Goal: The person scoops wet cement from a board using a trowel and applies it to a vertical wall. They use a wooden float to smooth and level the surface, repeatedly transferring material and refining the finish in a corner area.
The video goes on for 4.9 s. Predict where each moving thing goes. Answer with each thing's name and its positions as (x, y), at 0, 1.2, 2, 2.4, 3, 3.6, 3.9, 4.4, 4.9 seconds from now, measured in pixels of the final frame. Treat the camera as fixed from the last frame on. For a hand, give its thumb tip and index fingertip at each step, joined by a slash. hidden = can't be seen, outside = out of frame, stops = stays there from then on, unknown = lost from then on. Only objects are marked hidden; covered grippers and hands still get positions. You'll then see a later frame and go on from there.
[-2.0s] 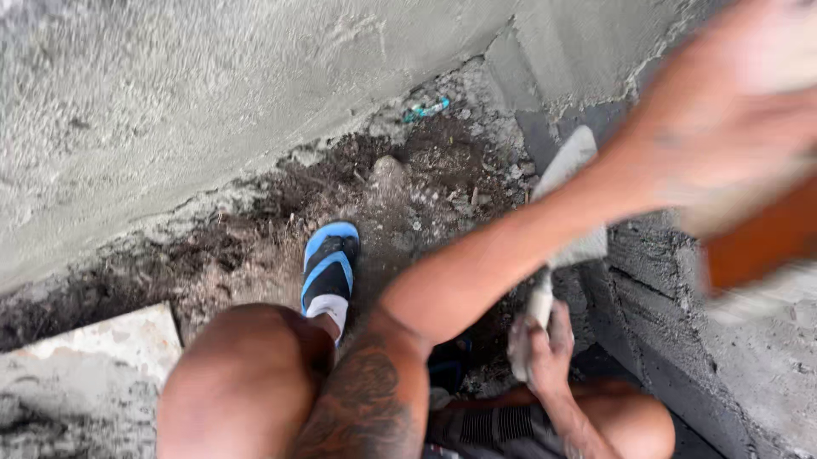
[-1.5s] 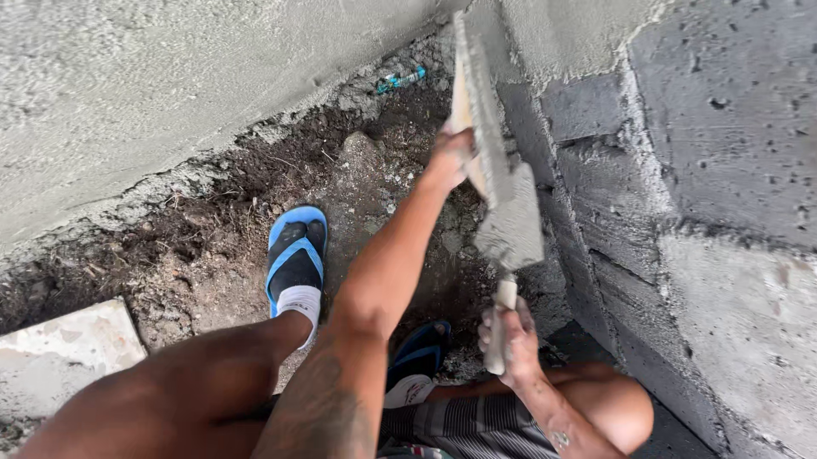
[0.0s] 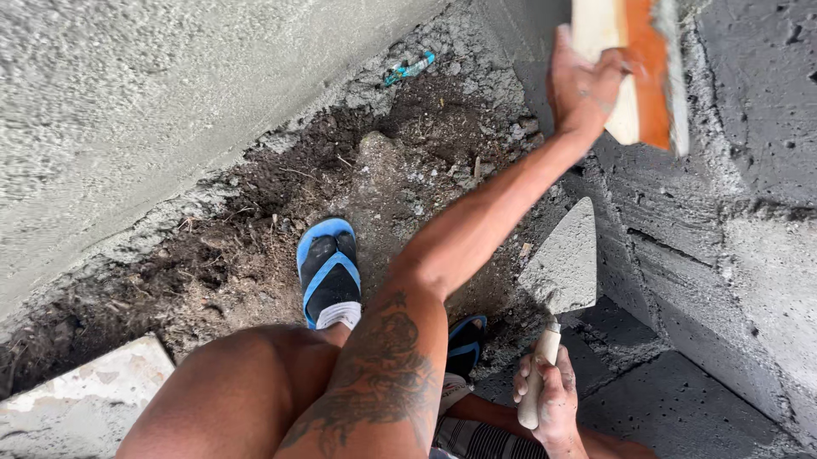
orange wooden float: (632, 64) (598, 67) (568, 73) (616, 75) (807, 84) (293, 178) (61, 369) outside outside
pointed metal trowel: (562, 274) (561, 292) (563, 294) (557, 296) (548, 226) (438, 150) (364, 221) (163, 321) (122, 429)
left hand: (621, 51)/(605, 32) (584, 54)/(564, 34) (554, 71)/(535, 57) (598, 52)/(570, 39) outside/(781, 45) (236, 247)/(219, 204) (110, 389)/(75, 403) outside outside
right hand: (543, 356)/(537, 350) (538, 374)/(533, 370) (539, 374)/(534, 372) (535, 379)/(530, 377) (528, 345)/(524, 339) (456, 235)/(467, 207) (431, 262)/(431, 234) (232, 308)/(215, 286) (157, 405)/(158, 387)

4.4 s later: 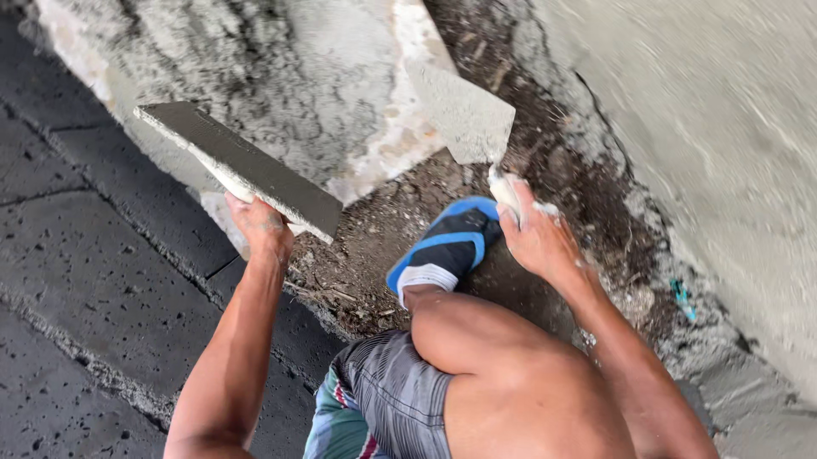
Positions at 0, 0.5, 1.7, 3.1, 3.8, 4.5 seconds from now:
orange wooden float: (243, 170) (260, 160) (546, 286) (681, 404) (703, 445) outside
pointed metal trowel: (470, 121) (318, 61) (573, 374) outside outside outside
left hand: (263, 181)/(245, 174) (268, 165)/(259, 157) (521, 284)/(522, 291) (661, 396)/(649, 394) (703, 448)/(685, 437) outside
right hand: (504, 211)/(514, 180) (367, 116)/(370, 98) (503, 416)/(537, 434) outside outside outside

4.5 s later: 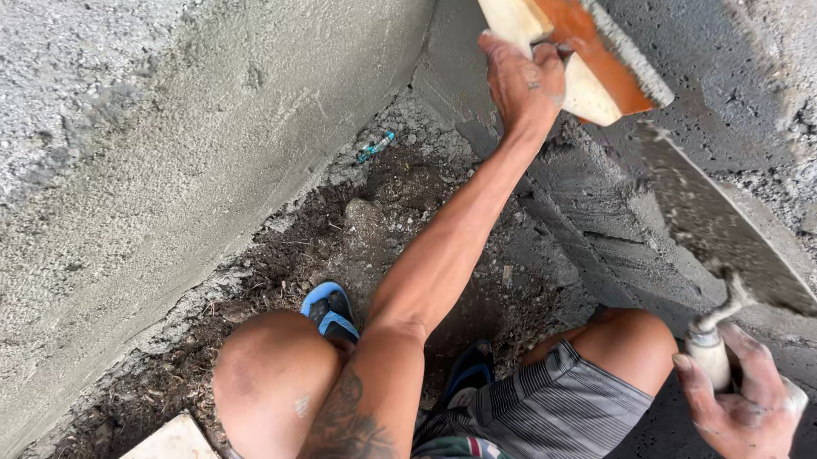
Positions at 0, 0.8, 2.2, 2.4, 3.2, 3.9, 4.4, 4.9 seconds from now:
orange wooden float: (585, 48) (618, 22) (519, 165) (513, 181) (530, 154) (508, 142) (515, 145) (505, 146)
pointed metal trowel: (721, 236) (748, 187) (588, 104) (590, 29) (602, 32) (614, 36) (615, 42) (616, 47)
left hand: (544, 55)/(513, 43) (598, 30)/(559, 5) (511, 178)/(491, 162) (506, 183)/(491, 172) (520, 169)/(501, 153) (503, 156)/(480, 139) (509, 158)/(488, 145) (501, 158)/(481, 144)
right hand: (681, 356)/(724, 333) (651, 325)/(681, 300) (634, 222)/(652, 179) (646, 132)/(689, 134) (650, 6)/(671, 12) (653, 116)/(661, 100) (634, 48)/(649, 32) (635, 121)/(648, 94)

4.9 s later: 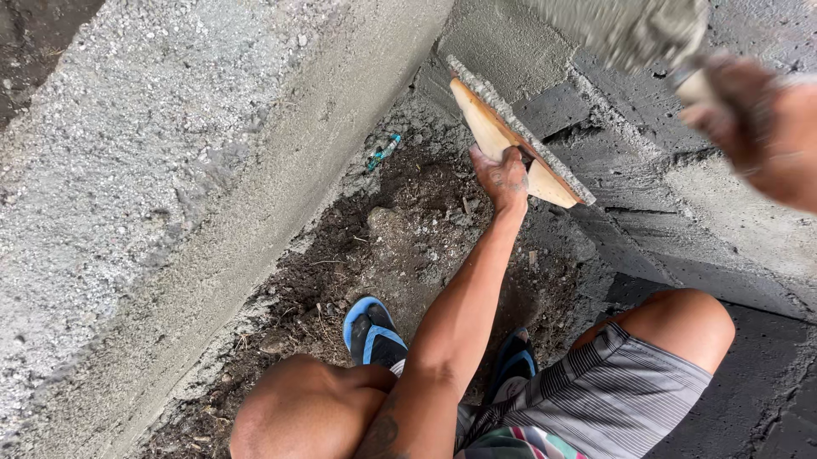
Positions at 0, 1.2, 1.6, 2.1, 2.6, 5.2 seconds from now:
orange wooden float: (518, 135) (526, 137) (511, 141) (394, 234) (358, 333) (314, 432)
pointed metal trowel: (645, 28) (699, 6) (720, 32) (479, 239) (503, 267) hidden
left hand: (516, 147)/(492, 136) (522, 146)/(496, 134) (512, 153)/(497, 134) (422, 240)/(427, 228) (374, 342)/(380, 327) (323, 408)/(334, 394)
right hand: (674, 98)/(677, 70) (715, 83)/(724, 40) (706, 165)/(722, 145) (562, 253)/(563, 226) (545, 252)/(536, 237) unknown

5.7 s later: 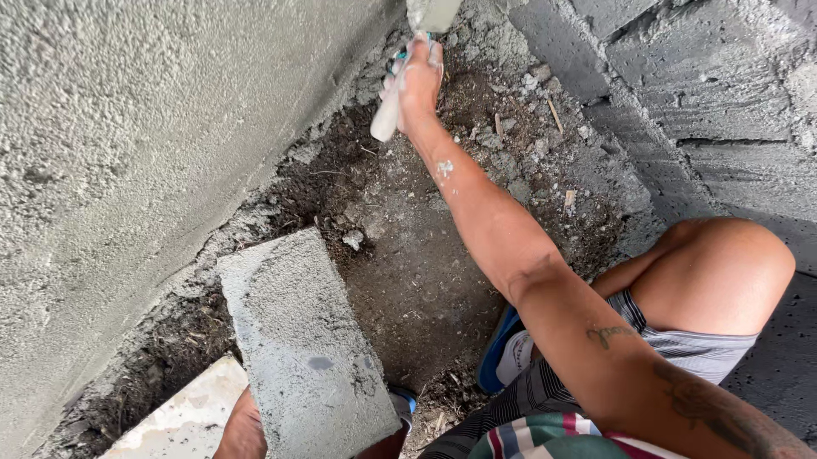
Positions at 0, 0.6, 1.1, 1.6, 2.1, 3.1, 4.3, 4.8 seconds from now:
orange wooden float: (308, 347) (330, 351) (343, 360) (261, 363) outside outside (413, 148) (496, 111)
pointed metal trowel: (430, 15) outside (521, 19) (344, 182) outside (239, 434) (528, 173) (782, 142)
left hand: (318, 322)/(334, 311) (318, 386)/(331, 377) (343, 388)/(354, 375) (277, 365)/(291, 345) outside/(304, 458) (307, 455)/(307, 451) (398, 149)/(426, 147) (499, 111)/(514, 113)
right hand: (418, 22)/(410, 29) (526, 33)/(546, 21) (505, 62)/(531, 47) (405, 204)/(390, 182) (184, 400)/(159, 403) (266, 413)/(253, 403) (564, 274)/(577, 243) (658, 280)/(698, 248)

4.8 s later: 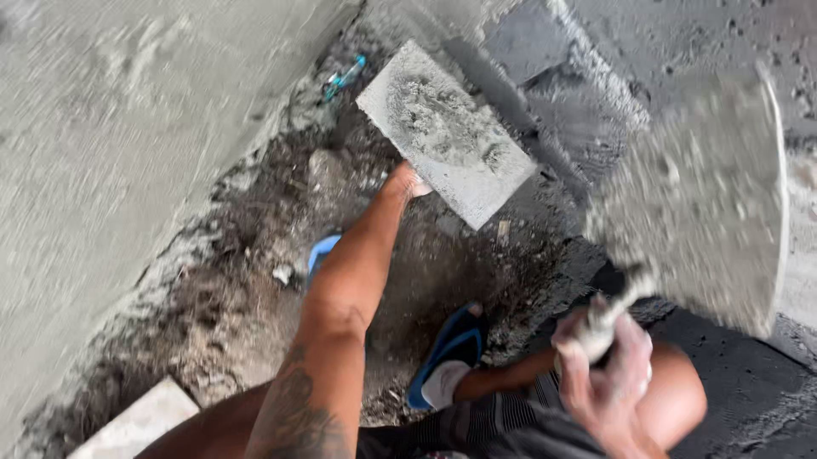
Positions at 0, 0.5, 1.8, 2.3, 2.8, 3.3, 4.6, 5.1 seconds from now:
orange wooden float: (446, 134) (458, 106) (474, 75) (511, 56) (567, 45) (715, 22) (526, 10) (722, 18)
pointed metal trowel: (689, 210) (672, 373) (627, 309) (619, 256) (592, 238) (515, 209) (496, 221) (457, 186)
left hand: (447, 134)/(465, 135) (465, 106)/(470, 106) (490, 105)/(449, 76) (516, 85)/(468, 58) (544, 53)/(507, 23) (692, 46)/outside outside outside
right hand: (567, 339)/(607, 309) (552, 421)/(589, 397) (536, 396)/(569, 377) (541, 363)/(567, 340) (536, 347)/(554, 325) (500, 320)/(511, 297) (496, 302)/(497, 288) (477, 286)/(479, 271)

